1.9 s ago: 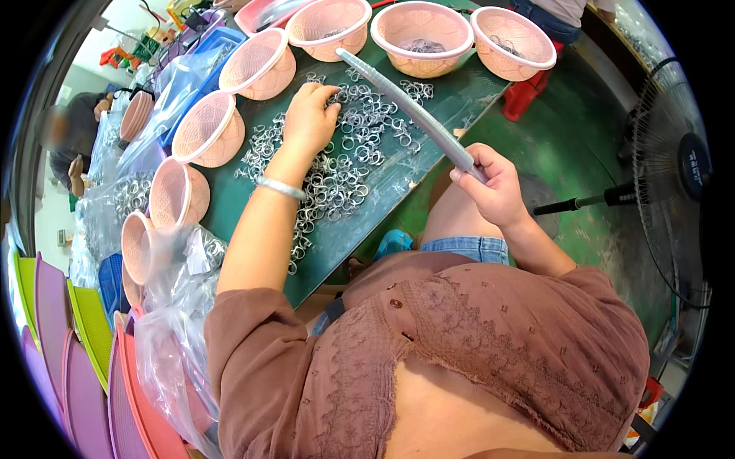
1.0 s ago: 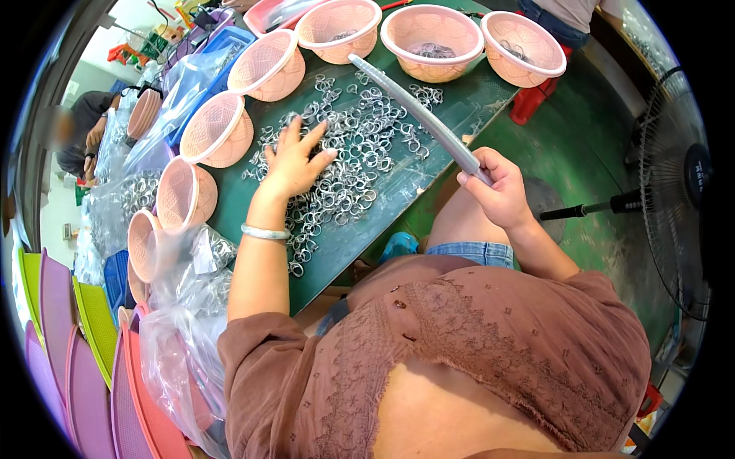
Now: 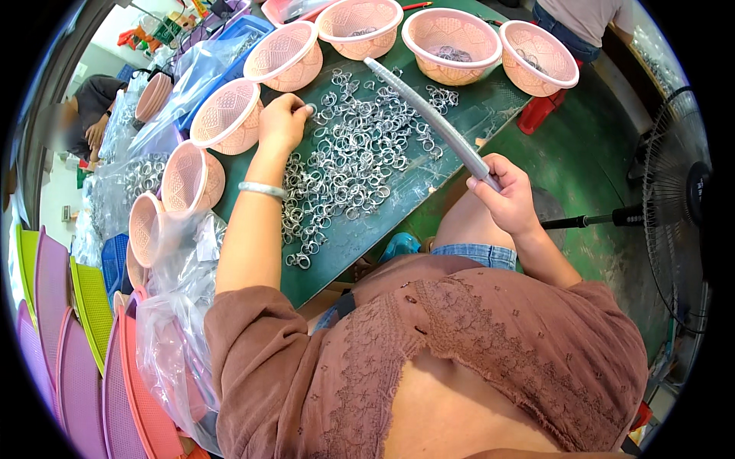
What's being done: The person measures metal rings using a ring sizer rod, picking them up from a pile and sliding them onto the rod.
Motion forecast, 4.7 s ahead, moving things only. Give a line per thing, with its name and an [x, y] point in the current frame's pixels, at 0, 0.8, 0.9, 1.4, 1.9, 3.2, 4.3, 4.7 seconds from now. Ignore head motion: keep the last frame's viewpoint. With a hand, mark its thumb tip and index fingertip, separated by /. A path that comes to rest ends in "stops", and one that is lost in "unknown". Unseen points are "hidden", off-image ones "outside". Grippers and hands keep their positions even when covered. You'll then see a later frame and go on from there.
metal ring sizer rod: [439, 120] [396, 158] [386, 157] [374, 170] [371, 171] [420, 140] [408, 136] [408, 139]
silver metal ring: [310, 110] [350, 139] [384, 157] [378, 170] [379, 172] hidden hidden hidden
left hand: [310, 110]/[301, 106] [348, 137]/[322, 106] [378, 159]/[355, 114] [382, 182]/[356, 124] [385, 184]/[358, 126] [320, 122]/[316, 112] [336, 112]/[345, 115] [319, 105]/[331, 105]
right hand: [471, 182]/[476, 180] [455, 196]/[465, 191] [452, 193]/[461, 187] [454, 195]/[459, 188] [454, 195]/[458, 187] [468, 188]/[477, 183] [457, 182]/[469, 179] [460, 183]/[471, 177]

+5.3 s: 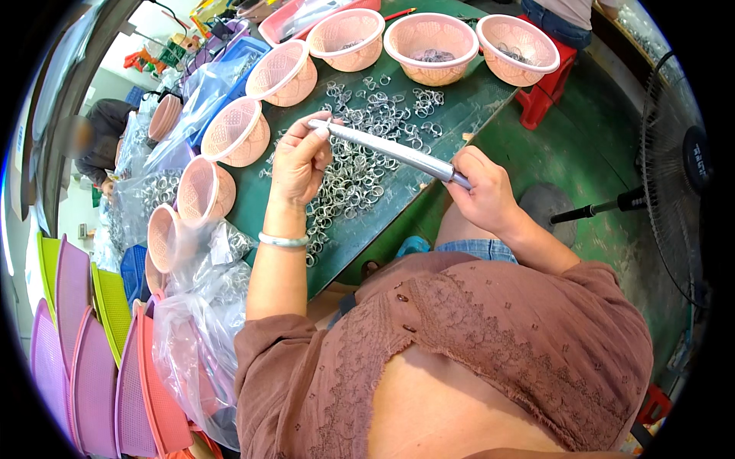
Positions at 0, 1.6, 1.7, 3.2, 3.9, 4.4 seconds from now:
metal ring sizer rod: [392, 148] [409, 135] [409, 135] [365, 167] [362, 173] [385, 163]
silver metal ring: hidden [316, 142] [318, 142] [373, 168] [379, 175] [398, 165]
left hand: [322, 128]/[327, 114] [313, 144]/[311, 139] [316, 145]/[312, 141] [370, 177]/[374, 155] [380, 189]/[380, 162] [399, 174]/[397, 149]

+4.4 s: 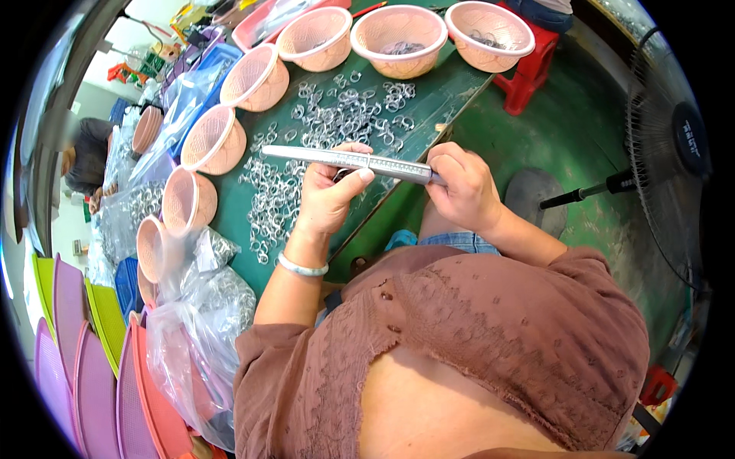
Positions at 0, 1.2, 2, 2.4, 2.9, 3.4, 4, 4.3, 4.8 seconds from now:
metal ring sizer rod: [354, 161] [435, 110] [385, 136] [362, 141] [349, 142] [346, 144] [384, 129] [385, 130] [370, 135]
silver metal ring: hidden hidden [291, 131] [286, 118] [340, 140] [340, 144] hidden hidden hidden
silver metal ring: hidden hidden hidden hidden hidden hidden hidden [314, 117] [291, 108]
left hand: [368, 171]/[365, 146] [279, 5]/[279, 16] [288, 139]/[288, 131] [283, 129]/[286, 113] [327, 146]/[337, 124] [337, 155]/[342, 129] [285, 127]/[287, 119] [308, 122]/[307, 113] [281, 113]/[284, 106]
right hand: [432, 177]/[437, 170] [479, 167]/[483, 160] [437, 174]/[444, 169] [419, 173]/[429, 169] [423, 166]/[428, 159] [424, 168]/[427, 159] [432, 171]/[441, 165] [433, 171]/[443, 165] [423, 170]/[431, 162]

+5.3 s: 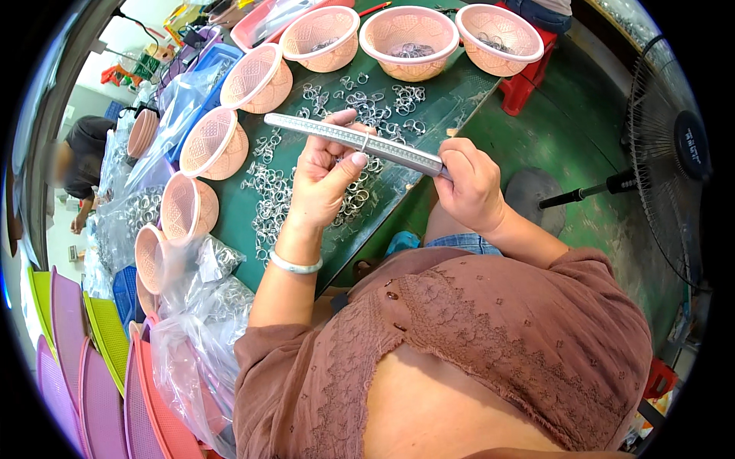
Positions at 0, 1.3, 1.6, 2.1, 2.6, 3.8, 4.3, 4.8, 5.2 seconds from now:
metal ring sizer rod: [359, 141] [406, 131] [427, 116] [418, 122] [402, 140] [380, 147] [364, 160] [367, 157] [403, 149]
silver metal ring: [365, 142] [287, 92] hidden hidden hidden hidden hidden hidden hidden
silver metal ring: hidden hidden hidden [341, 115] [319, 120] [356, 139] [371, 162] [365, 157] [275, 135]
left hand: [363, 156]/[350, 113] [277, 76]/[288, 74] outside [339, 120]/[328, 112] [311, 120]/[315, 107] [348, 146]/[351, 121] [371, 176]/[375, 149] [360, 163]/[364, 144] [275, 134]/[276, 124]
right hand: [439, 172]/[444, 162] [455, 177]/[464, 171] [464, 170]/[471, 167] [458, 174]/[465, 170] [450, 181]/[461, 177] [448, 180]/[455, 173] [447, 179]/[451, 174] [439, 186]/[446, 177] [455, 186]/[467, 180]

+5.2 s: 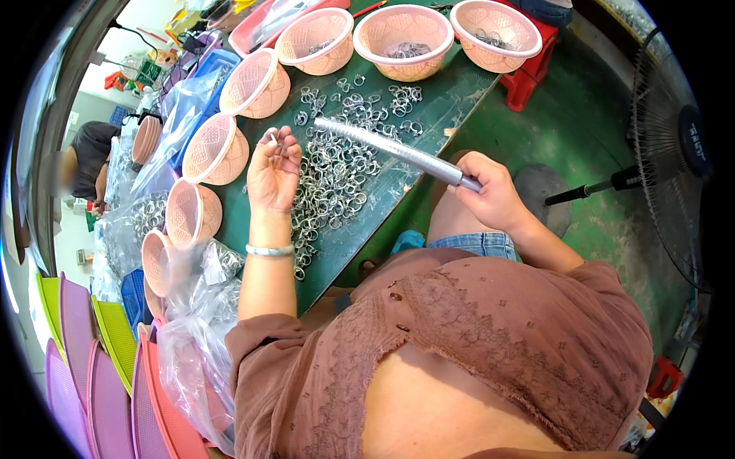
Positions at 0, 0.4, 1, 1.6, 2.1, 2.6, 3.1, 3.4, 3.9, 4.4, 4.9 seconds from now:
metal ring sizer rod: [401, 150] [408, 132] [406, 135] [403, 137] [392, 143] [383, 147] [369, 157] [369, 158] [379, 147] [423, 127] [426, 127]
silver metal ring: hidden hidden hidden [321, 119] [314, 116] [304, 122] [372, 157] [372, 159] [354, 138] [277, 31] hidden
left hand: [274, 139]/[274, 129] [323, 129]/[317, 122] [282, 130]/[283, 126] [317, 123]/[315, 123] [317, 125]/[310, 123] [307, 128]/[321, 112] [371, 167]/[375, 142] [373, 171]/[373, 143] [343, 132]/[348, 129] [265, 11]/[274, 11] [335, 115]/[337, 102]

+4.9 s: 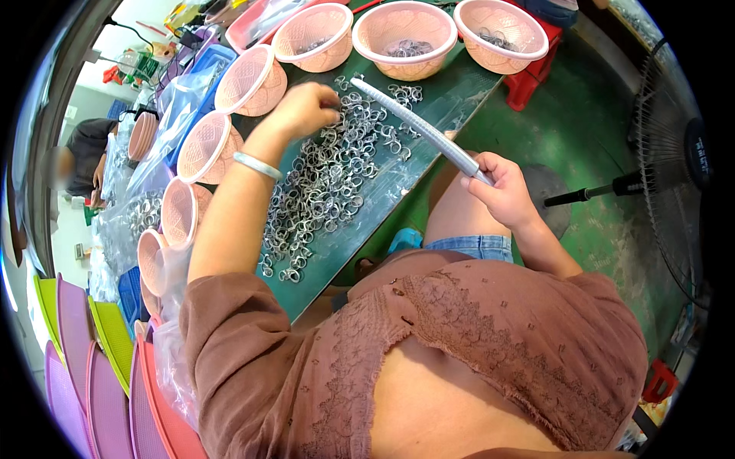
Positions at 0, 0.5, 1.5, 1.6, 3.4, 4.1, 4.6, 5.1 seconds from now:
metal ring sizer rod: [426, 129] [411, 137] [401, 152] [404, 149] [405, 138] [400, 146] [386, 166] [365, 176]
silver metal ring: hidden hidden hidden hidden hidden [310, 130] [298, 148] [313, 169]
left hand: [333, 113]/[335, 100] [312, 107]/[320, 94] [287, 153]/[278, 135] [294, 158]/[284, 137] [333, 138]/[317, 143] [308, 134]/[311, 137] [294, 154]/[298, 132] [304, 174]/[291, 147]
right hand: [464, 182]/[468, 177] [455, 187]/[466, 183] [449, 192]/[460, 185] [450, 191]/[463, 185] [449, 184]/[458, 180] [448, 192]/[461, 185] [446, 197]/[458, 190] [437, 199]/[443, 195]

